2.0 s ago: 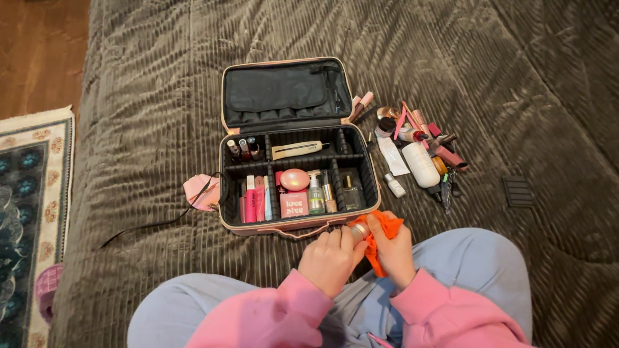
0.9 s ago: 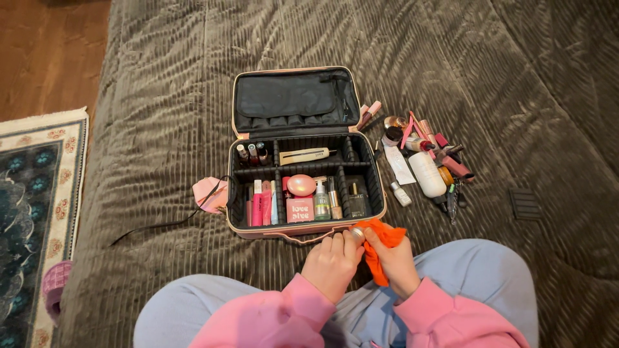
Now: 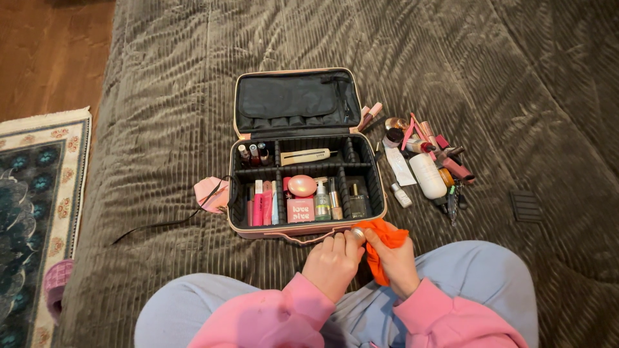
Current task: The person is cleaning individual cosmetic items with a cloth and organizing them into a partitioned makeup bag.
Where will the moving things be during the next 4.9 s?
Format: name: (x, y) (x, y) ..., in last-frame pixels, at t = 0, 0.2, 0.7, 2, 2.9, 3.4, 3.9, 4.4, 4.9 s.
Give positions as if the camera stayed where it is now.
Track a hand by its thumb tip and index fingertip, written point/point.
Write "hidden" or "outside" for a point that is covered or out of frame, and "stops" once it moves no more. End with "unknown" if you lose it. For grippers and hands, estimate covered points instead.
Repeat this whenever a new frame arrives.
left hand: (362, 245)/(348, 233) (361, 244)/(346, 234) (362, 245)/(346, 235) (362, 248)/(347, 236) (354, 248)/(343, 258) stops
right hand: (367, 229)/(364, 224) (366, 230)/(364, 229) (367, 229)/(365, 229) (366, 230)/(367, 225) (363, 234)/(358, 241) (361, 235)/(354, 237) stops

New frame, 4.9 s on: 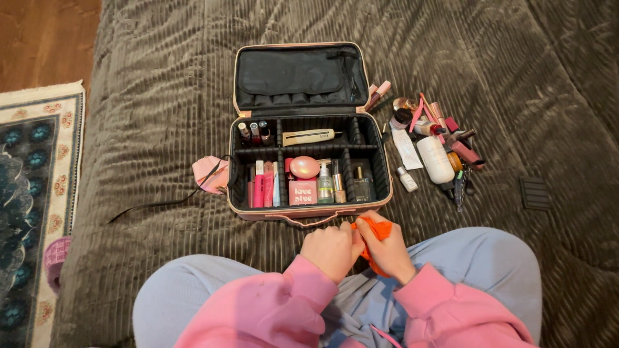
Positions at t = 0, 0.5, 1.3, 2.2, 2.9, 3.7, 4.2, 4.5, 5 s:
orange cloth: (375, 233) (383, 234) (379, 241) (404, 230) (413, 201) (411, 239) (383, 271) (387, 268) (404, 194)
rose-gold metallic tube: hidden (361, 233) (370, 221) (365, 227) (347, 244) stops
small white bottle with silver collar: (407, 180) (407, 180) (407, 180) (407, 180) (407, 178) (379, 235) (366, 250) hidden hidden
left hand: (356, 237)/(342, 238) (354, 228)/(344, 234) (356, 220)/(358, 233) (353, 240)/(352, 230) (370, 236)/(369, 230) (369, 228)/(379, 233) (352, 235)/(350, 252) (367, 239)/(355, 244) (355, 253)/(355, 247)
right hand: (361, 219)/(352, 225) (368, 215)/(362, 219) (373, 228)/(376, 231) (398, 213)/(398, 218) (409, 188)/(411, 189) (417, 223)/(404, 209) (377, 250)/(363, 246) (372, 234)/(370, 260) (404, 193)/(401, 186)

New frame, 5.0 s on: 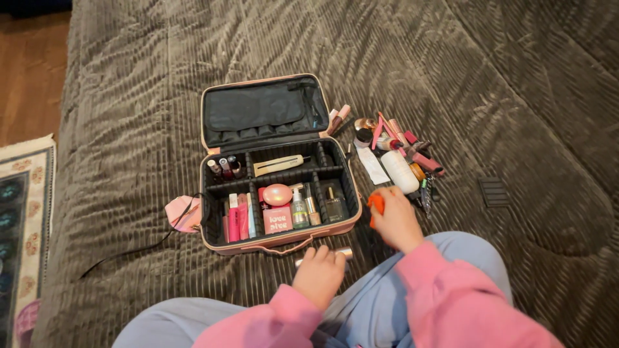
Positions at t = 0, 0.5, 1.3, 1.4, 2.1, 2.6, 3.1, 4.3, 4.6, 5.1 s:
orange cloth: (375, 206) (383, 194) (399, 236) (403, 228) (364, 228) (379, 230) (356, 260) (379, 267) (371, 252) (366, 262)
white squeeze tube: (371, 164) (371, 164) (350, 224) (348, 223) (358, 213) (328, 263) (328, 263) (333, 233) (319, 234) (338, 307)
left hand: (337, 271)/(336, 264) (357, 272)/(348, 267) (320, 231)/(326, 226) (320, 234)/(327, 230) (340, 239)/(352, 232) (312, 231)/(319, 224) (309, 248)/(301, 249) (315, 224)/(301, 204) (329, 229)/(334, 223) (362, 293)/(357, 301)
right hand: (375, 205)/(372, 199) (380, 173)/(379, 182) (383, 217)/(386, 222) (399, 207)/(409, 208) (364, 231)/(356, 223) (374, 221)/(371, 211) (347, 268)/(352, 248) (356, 242)/(348, 245) (358, 228)/(357, 226) (365, 255)/(359, 264)

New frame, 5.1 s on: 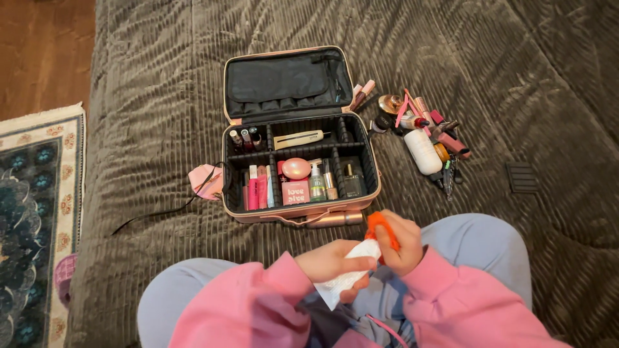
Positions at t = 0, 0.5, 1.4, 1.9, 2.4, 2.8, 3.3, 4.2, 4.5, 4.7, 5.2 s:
orange cloth: (379, 232) (370, 235) (425, 132) (434, 131) (413, 232) (409, 270) (419, 272) (406, 253) (390, 255) (388, 258) (397, 265)
white squeeze tube: (348, 274) (359, 243) (304, 243) (297, 250) stops
foundation bottle with red dropper cap: (412, 121) (412, 121) (412, 121) (413, 116) (362, 222) (363, 248) (368, 246) (357, 248) (356, 252) (359, 256) (365, 253)
left hand: (374, 262)/(368, 269) (354, 254)/(346, 244) (363, 248)/(352, 245) (362, 232)/(356, 217) (349, 209)/(357, 217) (362, 236)/(365, 254) (366, 249)/(356, 242) (350, 226)/(355, 244) (351, 231)/(349, 254) (357, 233)/(350, 264) (369, 247)/(364, 255)
right hand: (379, 225)/(372, 234) (363, 211)/(368, 231) (419, 117)/(428, 113) (433, 120)/(436, 118) (398, 225)/(396, 211) (393, 275)/(397, 249) (403, 262)/(406, 240) (423, 256)/(407, 238) (384, 271)/(383, 246) (384, 273)/(386, 246) (404, 244)/(399, 240)

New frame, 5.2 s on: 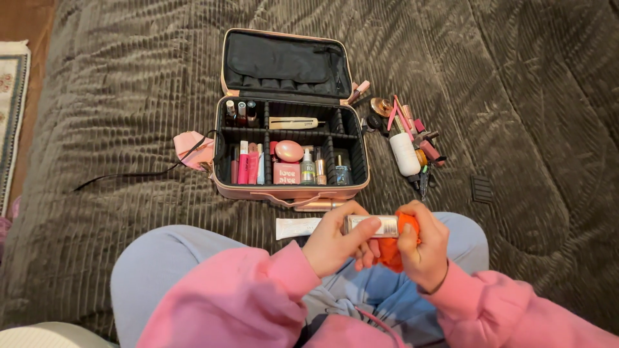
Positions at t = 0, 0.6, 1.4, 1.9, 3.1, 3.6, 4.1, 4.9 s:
orange cloth: (397, 242) (401, 279) (460, 240) (420, 240) (398, 218) (404, 216) (379, 234) (399, 297)
foundation bottle with red dropper cap: (373, 226) (386, 246) (385, 215) (354, 191) (367, 212) (354, 229) (357, 235) (382, 277)
left hand: (378, 221)/(369, 230) (373, 248)/(382, 245) (368, 222)/(366, 206) (361, 209)/(341, 187) (359, 194)/(358, 219) (369, 205)/(359, 230) (374, 213)/(349, 233) (384, 291)/(387, 271)
right hand: (407, 223)/(399, 220) (411, 232)/(401, 249) (487, 205)/(472, 212) (431, 204)/(429, 210) (418, 233)/(431, 189) (404, 226)/(412, 218) (395, 234)/(385, 217) (401, 299)/(393, 285)

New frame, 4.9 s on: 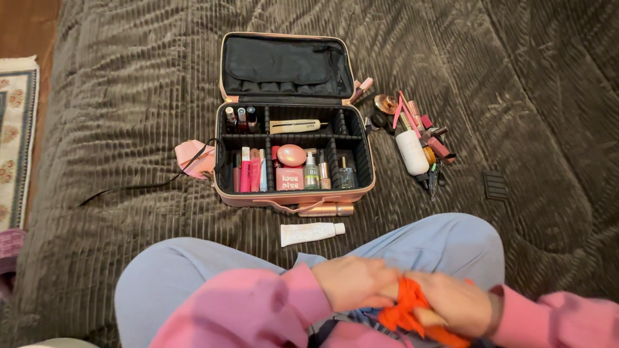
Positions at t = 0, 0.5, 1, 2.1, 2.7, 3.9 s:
orange cloth: (408, 309) (418, 319) (425, 301) (419, 252) (377, 231) (419, 238)
foundation bottle with red dropper cap: (390, 289) (383, 284) (375, 232) (364, 217) (357, 209) (365, 236)
left hand: (392, 304)/(394, 282) (394, 293)/(404, 290) (361, 227)/(368, 212) (376, 230)/(372, 206) (359, 237)/(347, 196) (357, 233)/(382, 255)
right hand: (410, 312)/(401, 296) (409, 324)/(400, 337) (412, 251)/(398, 273) (450, 214)/(425, 214) (375, 219)/(371, 213) (440, 207)/(445, 205)

